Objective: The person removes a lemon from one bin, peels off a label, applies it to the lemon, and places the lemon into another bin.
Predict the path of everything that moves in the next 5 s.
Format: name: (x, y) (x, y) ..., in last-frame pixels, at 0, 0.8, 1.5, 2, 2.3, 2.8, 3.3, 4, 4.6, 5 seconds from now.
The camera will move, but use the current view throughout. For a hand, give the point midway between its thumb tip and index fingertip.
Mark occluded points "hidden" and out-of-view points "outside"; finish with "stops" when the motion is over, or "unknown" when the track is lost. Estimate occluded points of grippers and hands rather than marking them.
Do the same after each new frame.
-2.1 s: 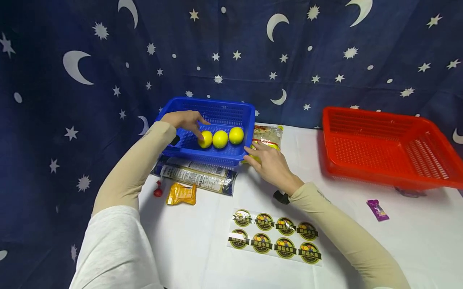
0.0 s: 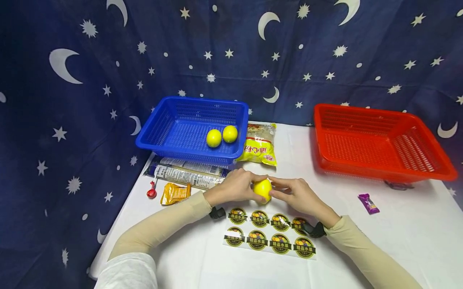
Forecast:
yellow lemon: (263, 191) (263, 189) (266, 188) (266, 188) (266, 188) (267, 191) (267, 191) (268, 190) (268, 190) (294, 178)
round black and gold sticker: (259, 218) (259, 218) (260, 220) (262, 227) (267, 196) (268, 186) (269, 186) (268, 186) (270, 187) (296, 176)
left hand: (269, 189) (264, 186) (257, 218) (261, 224) (266, 200) (269, 183) (271, 183) (267, 186) (269, 187) (285, 170)
right hand: (271, 187) (310, 182) (289, 229) (288, 230) (287, 214) (273, 189) (273, 188) (273, 189) (268, 190) (295, 177)

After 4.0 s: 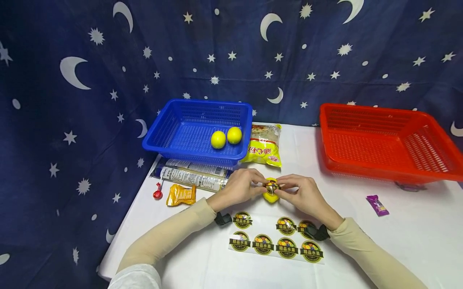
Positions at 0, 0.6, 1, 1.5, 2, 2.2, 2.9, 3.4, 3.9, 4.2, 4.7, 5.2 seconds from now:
yellow lemon: (271, 191) (271, 191) (297, 179) (351, 127) (338, 140) stops
yellow lemon: (218, 140) (218, 140) (218, 140) (218, 140) (218, 140) (218, 140) (218, 140) (218, 141) (217, 138) (221, 130) (261, 189) (264, 190)
round black and gold sticker: (272, 187) (274, 188) (300, 177) (352, 123) (338, 137) stops
left hand: (271, 187) (273, 188) (289, 171) (336, 151) (339, 155) (339, 156) (256, 119) (222, 136) (221, 136) (227, 130) (268, 187) (271, 190)
right hand: (277, 190) (272, 191) (299, 178) (352, 126) (339, 140) (339, 140) (311, 138) (253, 158) (250, 161) (263, 167) (275, 182) (271, 190)

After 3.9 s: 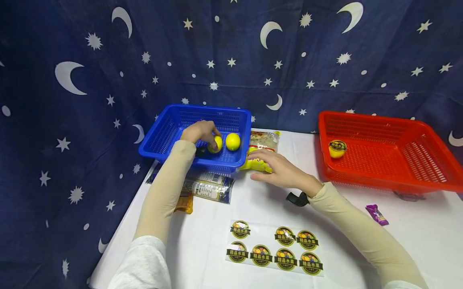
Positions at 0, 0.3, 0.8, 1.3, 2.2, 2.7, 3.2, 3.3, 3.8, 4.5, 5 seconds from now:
yellow lemon: (216, 144) (220, 136) (261, 197) stops
round black and gold sticker: (240, 230) (240, 230) (240, 230) (240, 230) (240, 230) (244, 234) (265, 201) (267, 198) (267, 195) stops
left hand: (220, 142) (226, 137) (268, 195) (270, 198) (250, 224) (244, 230) (265, 197) (267, 191) (268, 188) (267, 193) (266, 194)
right hand: (250, 168) (263, 174) (275, 189) (270, 198) (282, 225) (278, 242) (276, 226) (275, 216) (271, 198) stops

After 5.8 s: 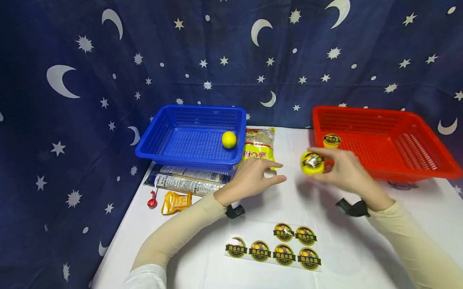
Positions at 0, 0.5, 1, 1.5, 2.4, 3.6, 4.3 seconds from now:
yellow lemon: (312, 164) (357, 136) (352, 146) (359, 149) stops
yellow lemon: (229, 140) (229, 140) (229, 140) (229, 140) (229, 140) (249, 163) (266, 196)
round black and gold sticker: (313, 161) (357, 131) (353, 141) (357, 143) (365, 146) stops
left hand: (287, 172) (329, 153) (332, 158) (290, 137) (234, 139) (255, 161) (273, 195)
right hand: (309, 164) (357, 135) (355, 145) (334, 128) (239, 168) (269, 173) (273, 192)

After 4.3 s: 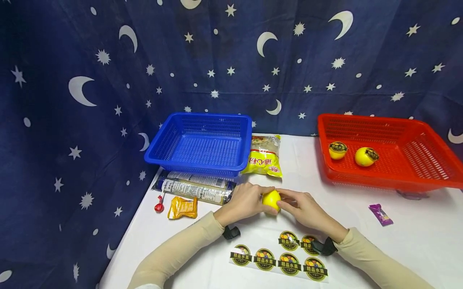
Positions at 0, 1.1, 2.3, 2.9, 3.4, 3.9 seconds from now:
yellow lemon: (271, 201) (277, 201) (275, 203) (275, 203) (275, 202) (297, 196)
round black and gold sticker: (289, 241) (291, 242) (276, 197) (278, 198) (279, 198) (300, 193)
left hand: (279, 201) (289, 244) (277, 189) (279, 195) (277, 198) (288, 182)
right hand: (278, 198) (305, 246) (281, 197) (281, 197) (278, 202) (292, 199)

